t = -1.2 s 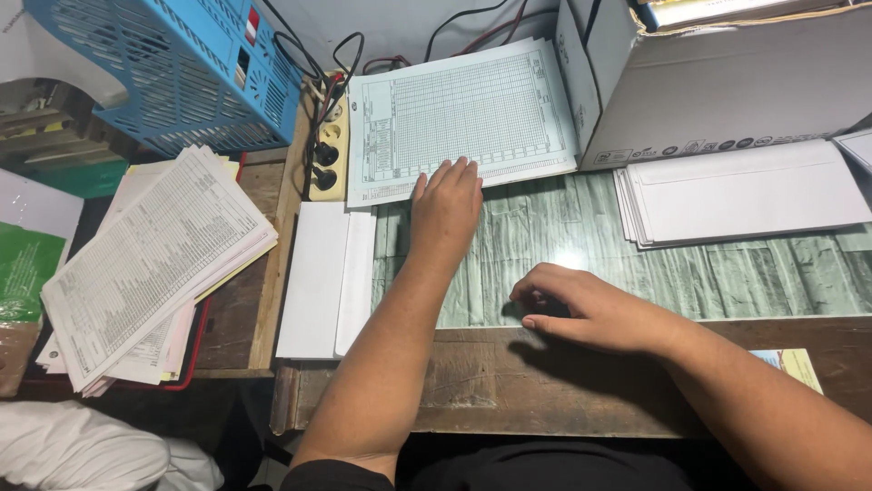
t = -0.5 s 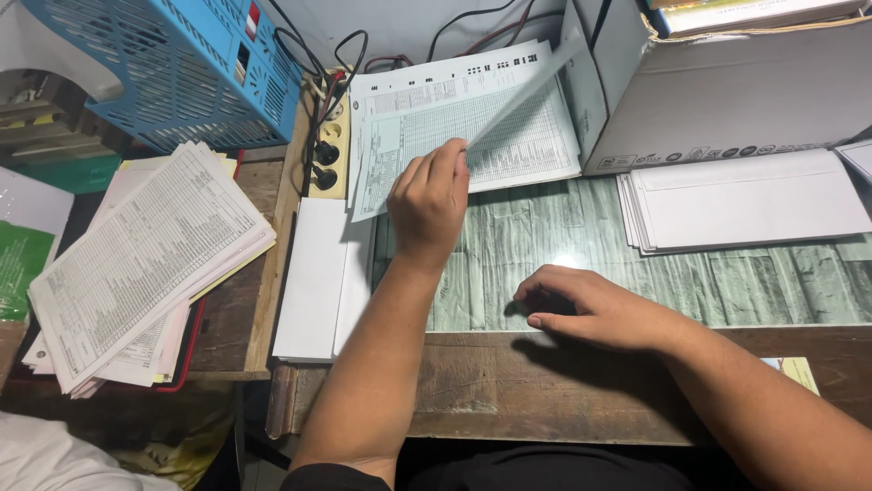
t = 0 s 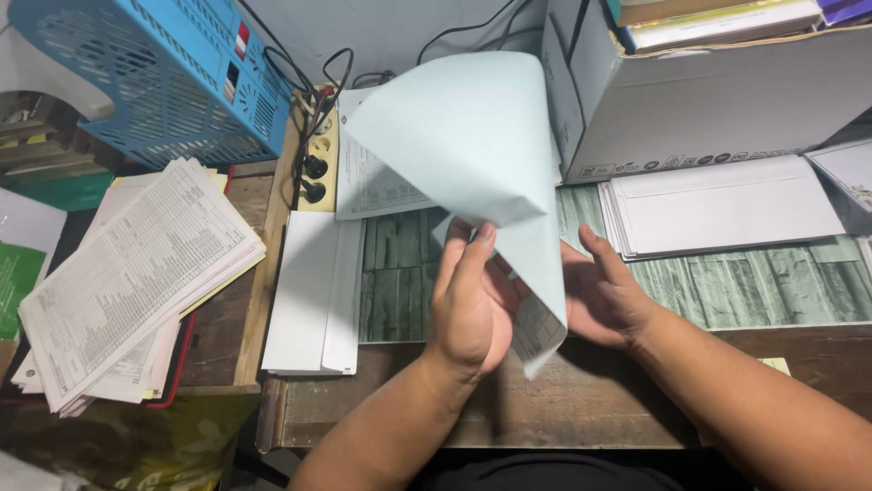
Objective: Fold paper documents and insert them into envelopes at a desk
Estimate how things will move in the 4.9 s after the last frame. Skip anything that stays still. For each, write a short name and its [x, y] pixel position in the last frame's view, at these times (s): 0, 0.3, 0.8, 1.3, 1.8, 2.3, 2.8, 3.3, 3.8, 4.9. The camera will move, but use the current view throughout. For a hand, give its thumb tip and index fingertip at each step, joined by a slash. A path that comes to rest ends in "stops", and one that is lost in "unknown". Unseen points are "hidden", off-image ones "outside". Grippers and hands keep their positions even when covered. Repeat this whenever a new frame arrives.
light blue printed form sheet: [484, 191] [510, 238] [514, 275] [498, 272] [517, 324] [502, 304] [496, 291] [479, 291] stops
left hand: [485, 235]/[483, 214] [496, 266]/[504, 244] [471, 266]/[491, 239] [416, 301]/[355, 282] [539, 378]/[533, 310] [540, 345]/[520, 267] [537, 315]/[519, 251] [498, 317]/[481, 255] [485, 303]/[481, 242] [505, 330]/[494, 246]
right hand: [581, 227]/[514, 232] [561, 264]/[505, 287] [565, 297]/[506, 248] [567, 279]/[548, 205] [577, 299]/[544, 236] [587, 241]/[585, 192] [595, 218]/[583, 196] [521, 305]/[512, 260] [518, 318]/[508, 251] [526, 325]/[516, 256]

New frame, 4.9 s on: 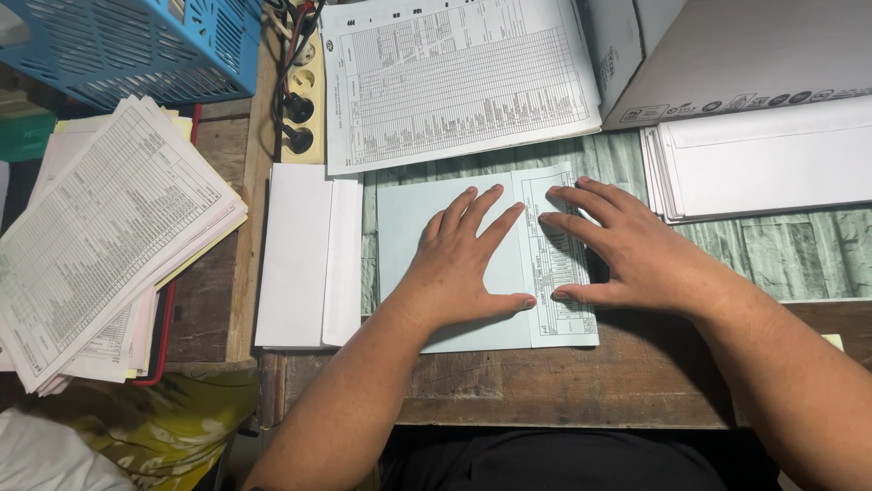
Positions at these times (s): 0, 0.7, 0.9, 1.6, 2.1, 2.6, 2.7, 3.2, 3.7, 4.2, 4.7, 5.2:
right hand: [552, 299]/[543, 219] [552, 300]/[543, 220] [551, 300]/[542, 220] [552, 299]/[540, 219] [550, 300]/[540, 220] [550, 300]/[540, 218] [551, 301]/[541, 219] [549, 294]/[548, 203] [553, 314]/[564, 217] [590, 448]/[583, 338] [539, 263]/[554, 179] [598, 484]/[597, 367]

